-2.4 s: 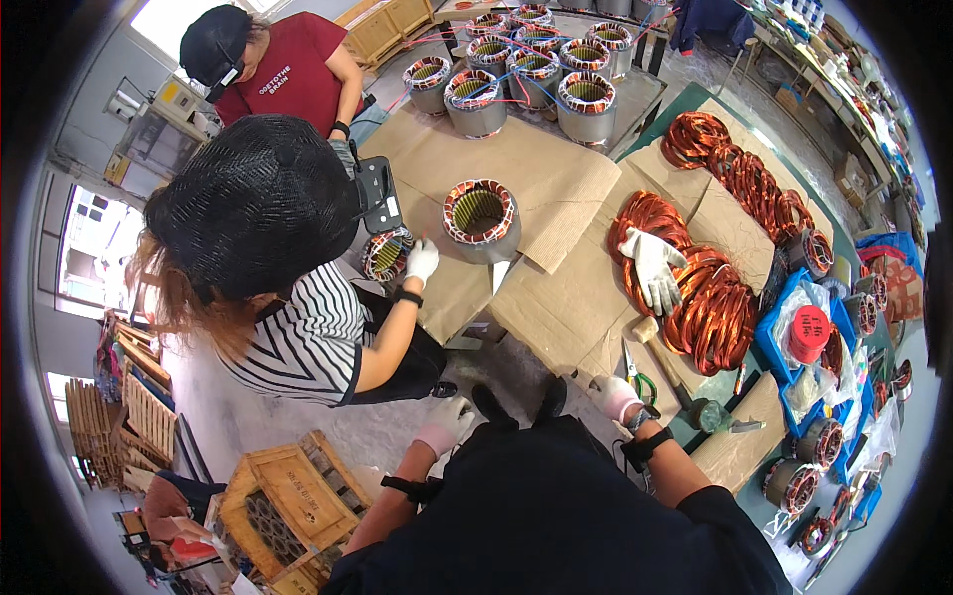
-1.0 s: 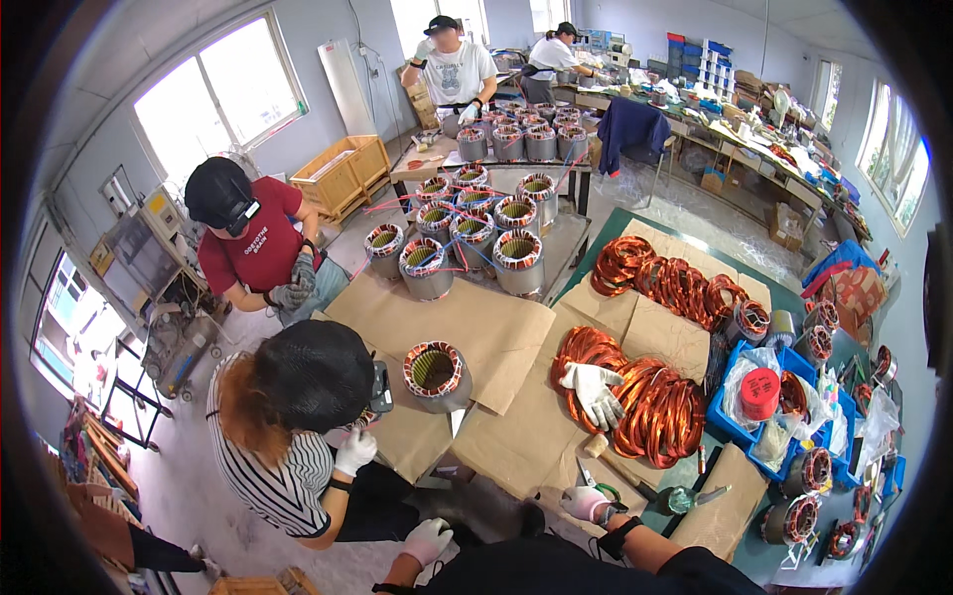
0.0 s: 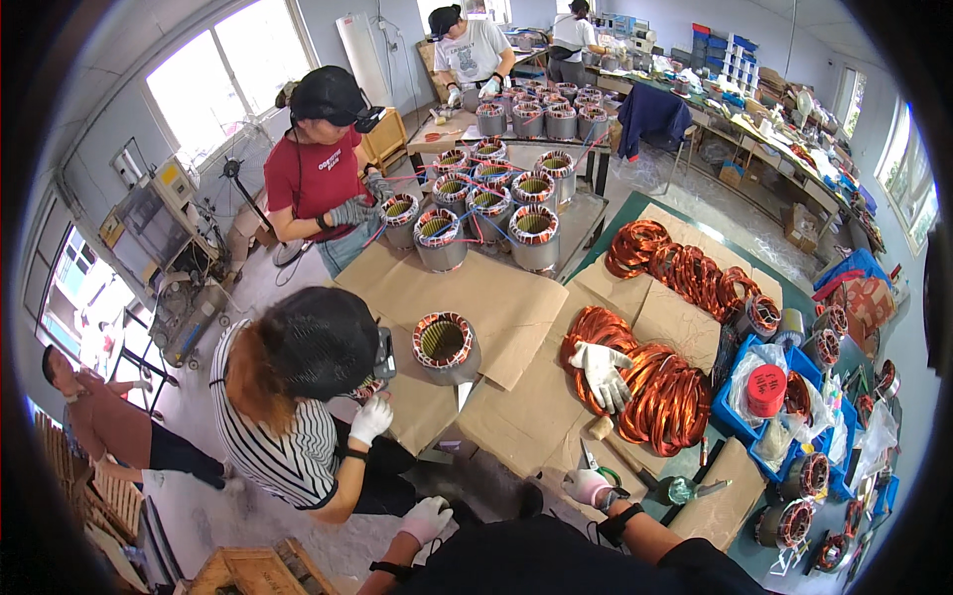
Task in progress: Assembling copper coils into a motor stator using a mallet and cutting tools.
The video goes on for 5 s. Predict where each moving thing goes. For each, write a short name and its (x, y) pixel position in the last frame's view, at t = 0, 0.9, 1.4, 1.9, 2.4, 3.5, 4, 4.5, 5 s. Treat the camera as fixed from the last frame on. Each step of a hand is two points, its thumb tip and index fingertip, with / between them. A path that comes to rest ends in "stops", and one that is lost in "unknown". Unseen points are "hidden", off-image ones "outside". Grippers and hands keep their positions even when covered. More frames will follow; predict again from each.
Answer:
copper-wound stator: (445, 347) (445, 347) (445, 347) (445, 347) (445, 347) (432, 355) (348, 350) stops
left hand: (450, 511)/(445, 507) (449, 514)/(444, 511) (448, 513)/(444, 509) (431, 479)/(428, 476) (403, 389)/(402, 385) (409, 347)/(408, 344) (331, 341)/(327, 336) (418, 310)/(417, 287) (436, 249)/(432, 226)
right hand: (561, 483)/(570, 483) (563, 487)/(570, 486) (562, 486)/(568, 484) (548, 474)/(555, 473) (486, 349)/(500, 347) (452, 347)/(466, 342) (360, 342)/(374, 337) (425, 364)/(439, 360) (495, 375)/(501, 377)

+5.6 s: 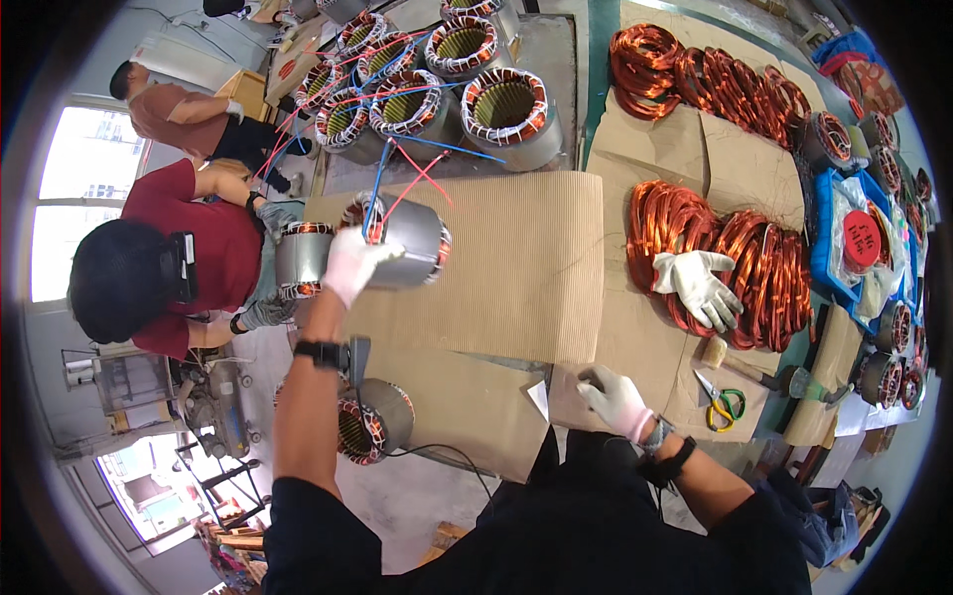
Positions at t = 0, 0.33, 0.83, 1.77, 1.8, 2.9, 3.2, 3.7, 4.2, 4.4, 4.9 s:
copper-wound stator with red and blue leads: (399, 242) (523, 385) (633, 418) (633, 404) (634, 404) (655, 396) (651, 406) (653, 403) (643, 389) (641, 394) (657, 408)
left hand: (405, 250)/(398, 246) (509, 400)/(507, 400) (603, 393)/(618, 409) (600, 420)/(594, 411) (600, 421)/(595, 411) (620, 397)/(614, 396) (621, 403)/(614, 408) (623, 387)/(622, 389) (660, 401)/(644, 400) (667, 422)/(654, 417) (646, 359)/(630, 345)
right hand: (581, 384)/(584, 376) (582, 380)/(565, 385) (674, 414)/(663, 421) (669, 432)/(669, 435) (669, 431)/(669, 435) (694, 407)/(678, 405) (685, 408)/(674, 419) (684, 408)/(677, 408) (656, 407)/(647, 400) (674, 426)/(669, 416) (693, 436)/(692, 427)

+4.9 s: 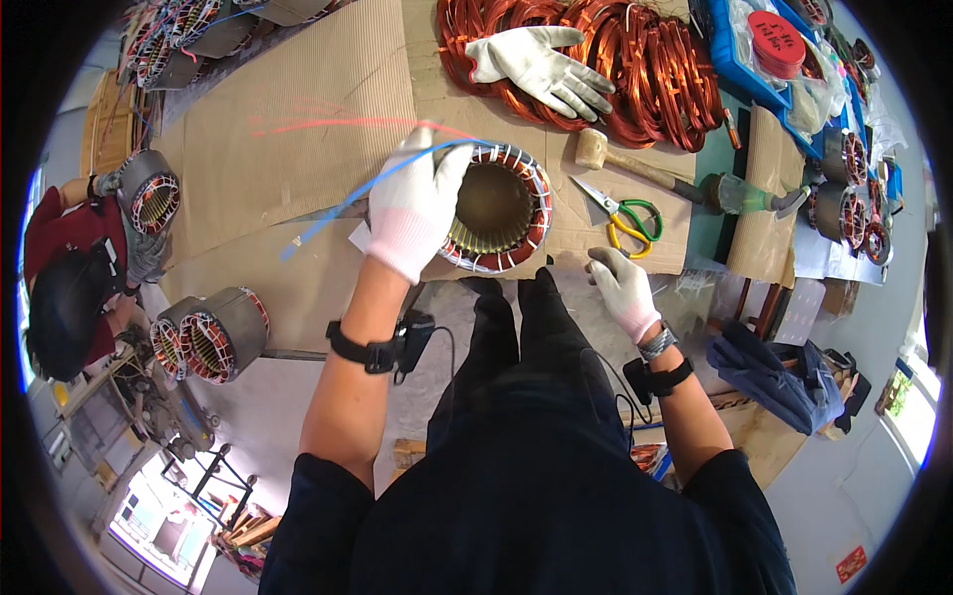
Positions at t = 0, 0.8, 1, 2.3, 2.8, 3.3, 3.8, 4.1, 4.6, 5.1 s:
wooden-handled mallet: (631, 165) (631, 165) (631, 165) (631, 191) (572, 186) (566, 286) (570, 234) (573, 246) (617, 279) (614, 278)
left hand: (457, 149)/(437, 142) (341, 114)/(359, 116) (347, 113)/(358, 112) (487, 276)/(435, 187) (495, 274)/(439, 188) (506, 273)/(436, 188) (500, 275)/(425, 189) (497, 278)/(426, 197) (502, 281)/(433, 195) (500, 273)/(436, 189)
right hand: (596, 265)/(593, 256) (594, 277)/(591, 266) (590, 280)/(587, 270) (657, 235)/(669, 229) (636, 302)/(663, 276) (604, 336)/(622, 320) (559, 336)/(576, 325) (598, 329)/(627, 316) (625, 329)/(641, 316) (613, 322)/(624, 312)

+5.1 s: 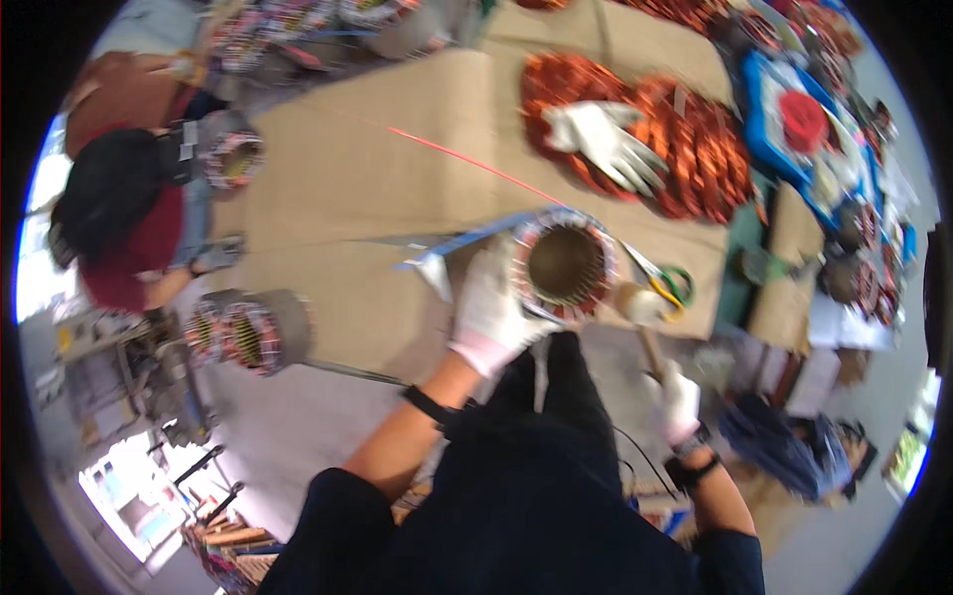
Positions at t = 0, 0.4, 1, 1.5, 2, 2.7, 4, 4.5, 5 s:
copper-wound stator with red and blue leads: (563, 265) (561, 271) (548, 233) (537, 217) (530, 223) (607, 298) (567, 245) (568, 243) (565, 250)
wooden-handled mallet: (651, 339) (664, 268) (682, 255) (682, 255) (682, 255) (682, 255) (673, 262) (606, 304) (583, 330)
left hand: (559, 320)/(518, 238) (597, 326)/(582, 299) (582, 261)/(564, 252) (581, 229)/(561, 217) (579, 258)/(550, 218) (564, 242)/(560, 259) (554, 297)/(525, 213) (561, 304)/(517, 219) (556, 308)/(511, 224)
right hand: (646, 379)/(657, 371) (683, 309)/(692, 306) (600, 275)/(581, 282) (600, 237)/(577, 237) (584, 241)/(560, 241) (639, 311)/(626, 324) (685, 298)/(697, 289) (643, 331)/(658, 314) (638, 344)/(647, 325)

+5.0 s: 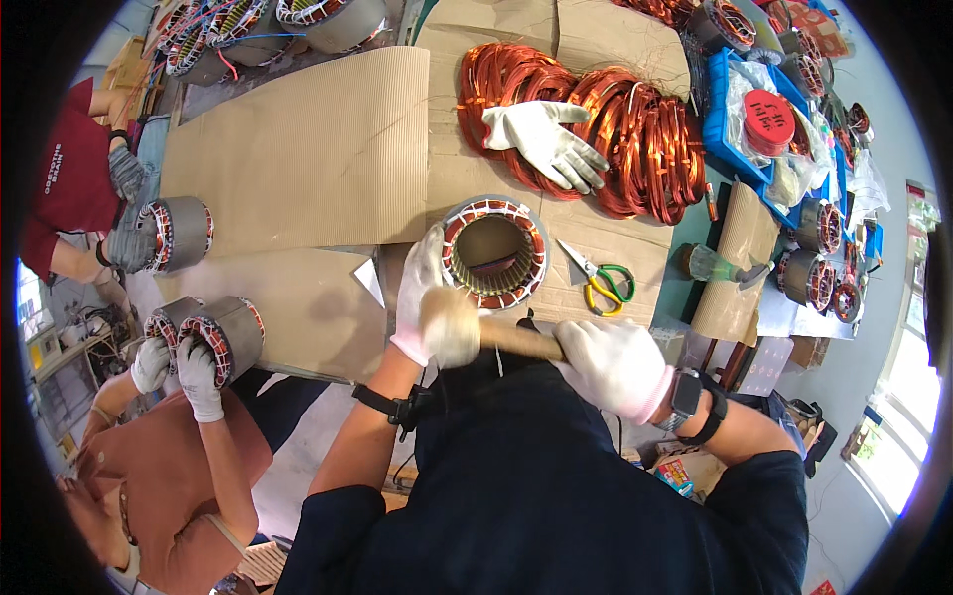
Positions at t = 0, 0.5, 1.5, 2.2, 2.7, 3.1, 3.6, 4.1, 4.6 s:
wooden-handled mallet: (509, 338) (558, 288) (624, 245) (624, 245) hidden hidden hidden hidden hidden
green and yellow handled scissors: (599, 280) (599, 280) (599, 280) (619, 283) (517, 187) (505, 186) (499, 182) (503, 184) (514, 190)
left hand: (487, 308)/(437, 229) (468, 301)/(418, 236) (368, 237)/(350, 227) (373, 239)/(361, 233) (360, 237)/(341, 227) stops
right hand: (564, 351)/(574, 332) (609, 327)/(609, 311) (640, 267)/(648, 244) (614, 307)/(619, 272) (555, 200)/(526, 171) (540, 186)/(517, 175) (534, 174)/(508, 171) (542, 177)/(518, 175) (549, 184)/(528, 179)

